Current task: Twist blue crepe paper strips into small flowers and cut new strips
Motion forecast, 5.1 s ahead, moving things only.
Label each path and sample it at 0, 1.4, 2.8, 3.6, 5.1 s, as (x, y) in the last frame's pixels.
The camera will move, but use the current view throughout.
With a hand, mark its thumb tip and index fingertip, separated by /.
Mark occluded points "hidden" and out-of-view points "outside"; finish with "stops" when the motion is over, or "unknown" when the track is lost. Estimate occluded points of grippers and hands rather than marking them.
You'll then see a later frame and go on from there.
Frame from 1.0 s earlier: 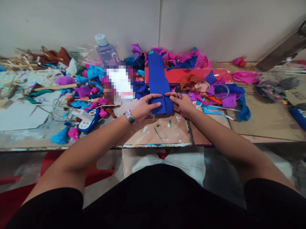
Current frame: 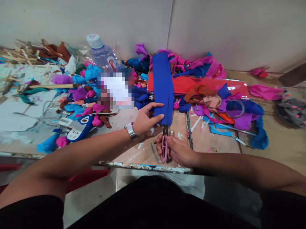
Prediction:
pink thread snips: (165, 145) (166, 143) (167, 139) stops
left hand: (165, 116)/(163, 105) (166, 118)/(163, 109) (166, 121)/(165, 110) (167, 122)/(166, 111) (166, 119)/(165, 111)
right hand: (168, 135)/(159, 142) (165, 141)/(162, 146) (165, 135)/(164, 142) stops

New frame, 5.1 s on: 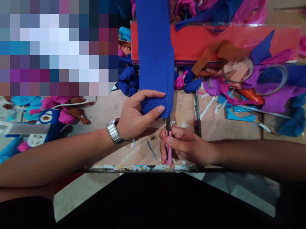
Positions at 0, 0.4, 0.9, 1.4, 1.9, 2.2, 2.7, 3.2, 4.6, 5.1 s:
blue crepe paper sheet: (155, 56) (155, 56) (154, 60) (153, 61) (153, 62) (153, 62) (155, 63) (154, 64) (156, 66) (156, 67)
pink thread snips: (169, 141) (171, 139) (172, 136) (172, 137) (172, 137) (172, 138) (172, 136) (173, 136) (173, 135) (174, 134)
left hand: (166, 109)/(163, 95) (164, 110)/(162, 97) (164, 108)/(162, 98) (164, 108)/(163, 98) (163, 107)/(162, 98) (164, 107)/(162, 98) (164, 110)/(162, 101) (165, 110)/(162, 102) (164, 114)/(163, 108) (165, 112)/(164, 110)
right hand: (164, 138)/(164, 143) (166, 137)/(166, 142) (168, 134)/(167, 140) (168, 133)/(166, 139) (167, 135)/(168, 142) (167, 135)/(168, 142) (169, 134)/(169, 141) (168, 133)/(169, 141) (169, 131)/(171, 151) (171, 132)/(166, 144)

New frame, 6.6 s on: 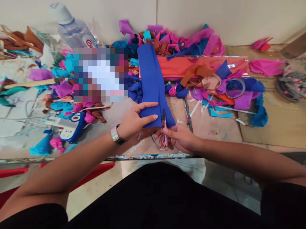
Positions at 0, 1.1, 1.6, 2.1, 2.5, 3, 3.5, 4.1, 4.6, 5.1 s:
left hand: (159, 117)/(157, 105) (158, 119)/(156, 103) (159, 121)/(157, 103) (160, 123)/(158, 105) (160, 123)/(158, 104) (161, 122)/(158, 103) (160, 123)/(157, 103) (159, 124)/(158, 103) stops
right hand: (162, 129)/(157, 138) (165, 130)/(159, 136) (163, 134)/(162, 139) (164, 133)/(164, 140) (163, 133)/(164, 139) (163, 132)/(164, 140) (164, 132)/(164, 139) (164, 133)/(164, 139) (163, 133)/(165, 141) (165, 131)/(165, 137)

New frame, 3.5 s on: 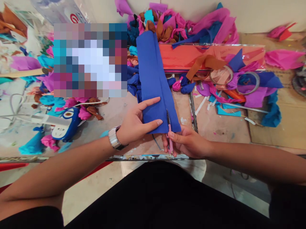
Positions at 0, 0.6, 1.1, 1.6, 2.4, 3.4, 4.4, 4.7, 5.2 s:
blue crepe paper sheet: (154, 81) (154, 81) (154, 81) (155, 83) (155, 84) (157, 86) (158, 87) (158, 89) (158, 91)
pink thread snips: (170, 132) (170, 132) (170, 132) (171, 130) (171, 129) (172, 128) (172, 128) stops
left hand: (164, 122)/(160, 99) (162, 124)/(161, 99) (162, 125)/(161, 99) (164, 126)/(162, 101) (165, 127)/(162, 101) (165, 129)/(163, 103) (166, 130)/(165, 103) (166, 132)/(166, 103) (167, 135)/(167, 105)
right hand: (168, 133)/(168, 140) (168, 134)/(168, 141) (167, 134)/(168, 142) (169, 131)/(169, 138) (169, 130)/(169, 136) (170, 129)/(169, 134) (169, 127)/(170, 134) (170, 127)/(171, 132) (170, 126)/(172, 131)

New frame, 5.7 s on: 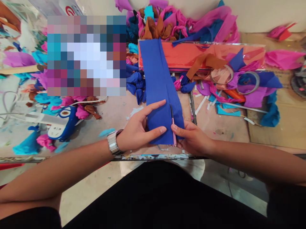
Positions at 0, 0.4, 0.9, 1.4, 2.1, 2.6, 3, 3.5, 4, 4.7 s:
blue crepe paper sheet: (159, 90) (155, 94) (154, 96) (155, 97) (155, 97) (158, 100) (158, 100) (159, 101) (161, 103) (162, 104)
left hand: (167, 131)/(167, 102) (161, 115)/(161, 100) (165, 124)/(163, 102) (165, 125)/(163, 100) (165, 126)/(163, 100) (167, 129)/(165, 103) (167, 129)/(165, 103) (167, 131)/(167, 104) (169, 134)/(168, 106) (170, 134)/(169, 105)
right hand: (171, 125)/(172, 131) (169, 130)/(170, 136) (169, 128)/(170, 132) (170, 129)/(162, 127) (168, 127)/(161, 125) (170, 125)/(162, 124) (169, 124)/(163, 125) (169, 124)/(162, 123) (170, 121)/(162, 119) (169, 122)/(163, 119)

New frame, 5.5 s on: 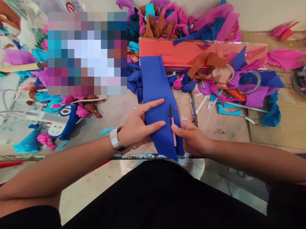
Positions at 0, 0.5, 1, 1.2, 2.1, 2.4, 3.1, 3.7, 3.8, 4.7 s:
blue crepe paper sheet: (159, 104) (160, 105) (159, 105) (159, 104) (159, 104) (160, 106) (161, 108) (159, 109) (159, 109) (160, 112)
left hand: (166, 125)/(165, 101) (168, 126)/(166, 102) (168, 126)/(165, 101) (167, 126)/(165, 101) (168, 126)/(165, 101) (168, 128)/(166, 102) (170, 130)/(168, 104) (163, 117)/(164, 99) (162, 115)/(163, 100) (169, 129)/(166, 102)

